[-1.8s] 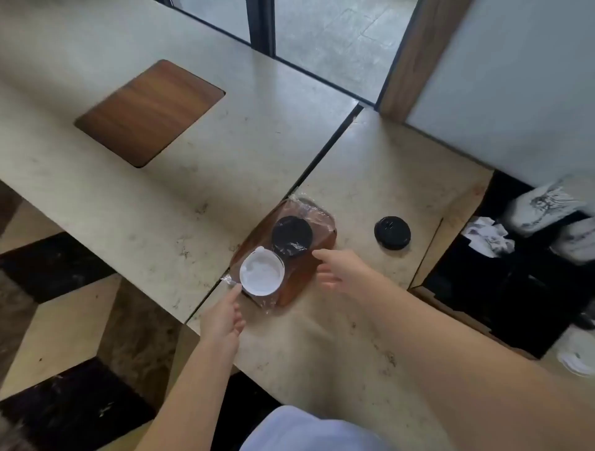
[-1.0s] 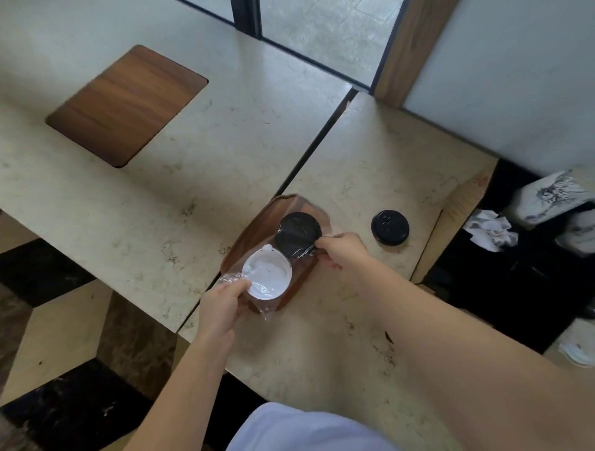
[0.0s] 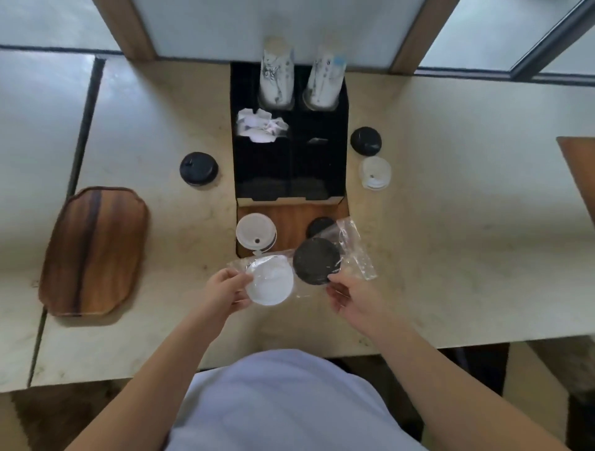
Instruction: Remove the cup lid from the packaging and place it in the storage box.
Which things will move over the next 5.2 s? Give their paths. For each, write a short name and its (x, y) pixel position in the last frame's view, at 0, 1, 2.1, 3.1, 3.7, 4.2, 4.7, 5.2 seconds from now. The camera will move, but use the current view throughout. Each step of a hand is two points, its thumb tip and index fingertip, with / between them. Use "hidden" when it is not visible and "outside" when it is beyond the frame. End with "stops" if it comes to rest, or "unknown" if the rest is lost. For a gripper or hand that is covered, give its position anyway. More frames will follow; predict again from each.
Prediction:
clear plastic bag: (302, 267) (305, 274) (315, 280) (316, 281) (304, 280) stops
black cup lid stack: (317, 261) (316, 278) stops
white cup lid stack: (270, 280) (253, 286) (262, 290) (262, 290) hidden hidden hidden hidden
left hand: (252, 279)/(245, 280) (318, 285)/(309, 248) (320, 293)/(327, 263) (324, 300)/(331, 263) (302, 300)/(294, 262) (310, 299)/(297, 261) (308, 296)/(299, 259) (307, 302)/(296, 258)
right hand: (326, 281)/(330, 278) (338, 275)/(352, 271) (354, 266)/(357, 270) (368, 251)/(361, 244) (359, 274)/(346, 272) (340, 274)/(336, 275) (323, 277)/(326, 281) (321, 273)/(324, 277)

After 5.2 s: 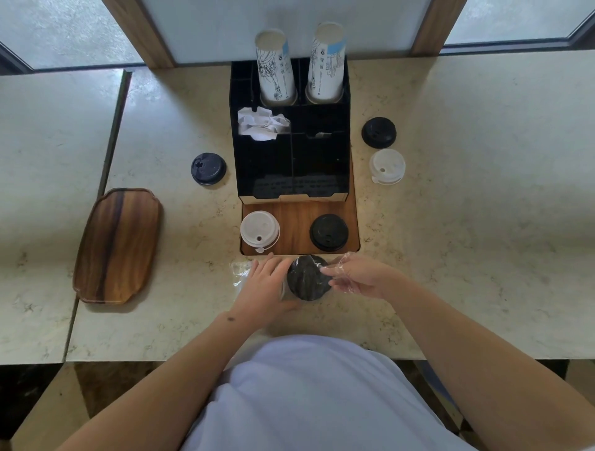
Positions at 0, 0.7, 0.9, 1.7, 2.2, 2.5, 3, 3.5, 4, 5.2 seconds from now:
clear plastic bag: (299, 278) (302, 273) (303, 270) (303, 266) (304, 266) (305, 266) (304, 267) (305, 264) (305, 275) (305, 275)
black cup lid stack: (309, 277) (346, 258) (362, 247) (324, 167) (315, 172) stops
white cup lid stack: hidden (271, 284) (271, 283) (270, 280) (271, 280) (271, 280) (271, 280) (273, 278) (279, 283) (287, 285)
left hand: (304, 302)/(295, 257) (281, 308)/(271, 258) (282, 307)/(271, 257) (281, 302)/(271, 251) (283, 302)/(272, 254) (284, 305)/(272, 257) (283, 301)/(272, 255) (285, 303)/(275, 254) (288, 306)/(281, 260) (295, 309)/(287, 258)
right hand: (319, 273)/(323, 277) (354, 245)/(357, 250) (366, 231)/(374, 237) (330, 170)/(335, 162) (318, 193)/(320, 171) (313, 191)/(312, 162) (327, 185)/(315, 174) (368, 239)/(368, 247) (324, 276)/(317, 277) (293, 275)/(300, 279)

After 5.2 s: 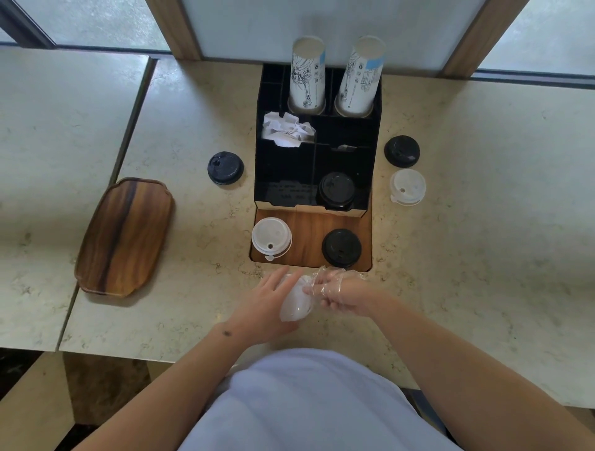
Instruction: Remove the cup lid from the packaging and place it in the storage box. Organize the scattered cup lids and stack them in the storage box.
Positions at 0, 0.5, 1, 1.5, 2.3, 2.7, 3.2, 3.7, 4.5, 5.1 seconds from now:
clear plastic bag: (314, 290) (317, 291) (308, 285) (312, 284) (309, 275) (311, 273) (302, 270) (288, 266) (196, 255) (195, 270)
white cup lid stack: (295, 299) (305, 293) (347, 278) (365, 239) (283, 182) stops
left hand: (300, 324)/(297, 270) (287, 320)/(283, 269) (280, 324)/(268, 268) (282, 322)/(272, 270) (270, 308)/(269, 279) (271, 303)/(269, 274) (256, 283)/(239, 267) (238, 286)/(239, 289) (162, 319)/(168, 318) (182, 321)/(184, 328)
right hand: (302, 289)/(308, 293) (319, 291)/(321, 290) (360, 275)/(360, 277) (351, 228)/(361, 223) (290, 196)/(286, 174) (294, 194)/(286, 182) (359, 226)/(375, 222) (346, 262)/(345, 265) (230, 215)/(236, 215) (223, 206)/(227, 213)

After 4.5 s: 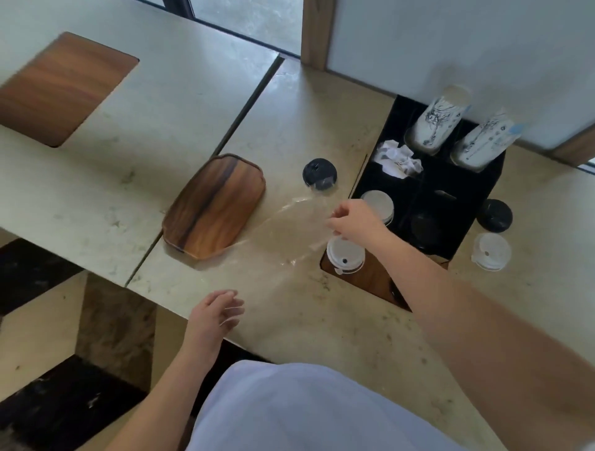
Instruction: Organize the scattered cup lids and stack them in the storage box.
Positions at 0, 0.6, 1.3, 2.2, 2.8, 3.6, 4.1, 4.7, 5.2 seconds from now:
clear plastic bag: (279, 246) (265, 257) (274, 251) stops
white cup lid stack: (346, 252) (346, 252) (346, 252) (350, 251) (362, 253) (385, 254) (391, 257) (385, 262) (385, 279)
white cup lid: (492, 251) (492, 251) (492, 251) (492, 251) (492, 251) (492, 251) (496, 247) (464, 252) (400, 277)
left hand: (231, 295)/(237, 295) (243, 302)/(242, 309) (336, 267)/(331, 244) (343, 248)/(339, 243) (348, 233)/(348, 242) (388, 224)/(403, 239) (396, 227)/(409, 243) (396, 236)/(405, 252) (391, 246)/(404, 264)
right hand: (328, 222)/(332, 223) (313, 209)/(313, 216) (358, 265)/(376, 256) (359, 251)/(367, 246) (382, 252)/(382, 252) (476, 259)/(491, 262) (471, 244)/(514, 239) (445, 260)/(486, 238) (392, 286)/(417, 252)

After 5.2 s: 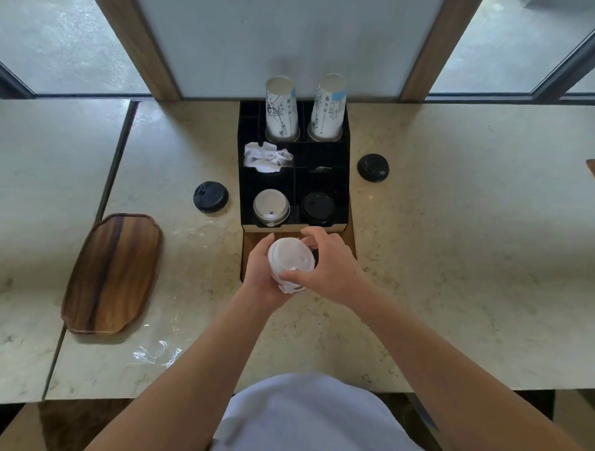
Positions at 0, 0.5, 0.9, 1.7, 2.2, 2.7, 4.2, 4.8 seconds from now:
white cup lid stack: (287, 267) (279, 265) (268, 228) hidden hidden hidden hidden hidden
white cup lid: (292, 260) (283, 258) (268, 220) (261, 198) (263, 199) (259, 189) (265, 203) (268, 206)
black cup lid: (211, 196) (211, 196) (211, 196) (213, 194) (216, 196) (269, 225) (243, 262) (243, 262)
left hand: (277, 236)/(301, 246) (277, 232)/(303, 241) (255, 217)/(278, 218) (216, 200)/(202, 184) (225, 200)/(207, 179) (280, 230)/(258, 197) (231, 239)/(246, 235) (234, 241)/(245, 238)
right hand: (280, 274)/(299, 232) (269, 276)/(281, 234) (259, 240)/(271, 205) (262, 217)/(268, 187) (260, 222)/(271, 185) (274, 217)/(270, 219) (269, 219)/(262, 187) (282, 220)/(262, 191)

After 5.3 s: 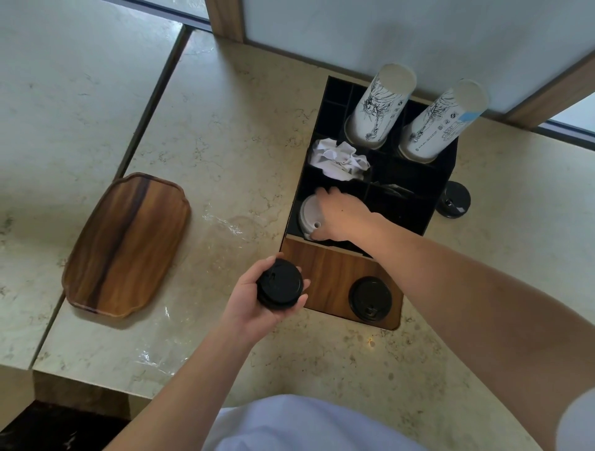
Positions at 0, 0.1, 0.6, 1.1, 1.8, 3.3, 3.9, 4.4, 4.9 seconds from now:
black cup lid: (280, 284) (279, 284) (281, 287) (305, 290) (323, 302) (340, 301) (350, 293) (342, 313) (339, 307)
black cup lid: (370, 299) (370, 299) (370, 299) (374, 301) (385, 299) (354, 307) (367, 297) (358, 318) (354, 311)
left hand: (283, 262)/(290, 258) (283, 263)/(290, 258) (289, 269)/(293, 267) (292, 267)/(314, 264) (316, 274)/(338, 278) (345, 273)/(360, 269) (342, 258)/(370, 260) (348, 273)/(369, 285) (343, 269)/(361, 274)
right hand: (314, 236)/(319, 190) (312, 235)/(322, 192) (317, 240)/(323, 185) (356, 314)/(393, 283) (360, 316)/(393, 268) (363, 279)/(316, 312) (346, 308)/(370, 255) (343, 336)/(344, 268) (336, 328)/(349, 256)

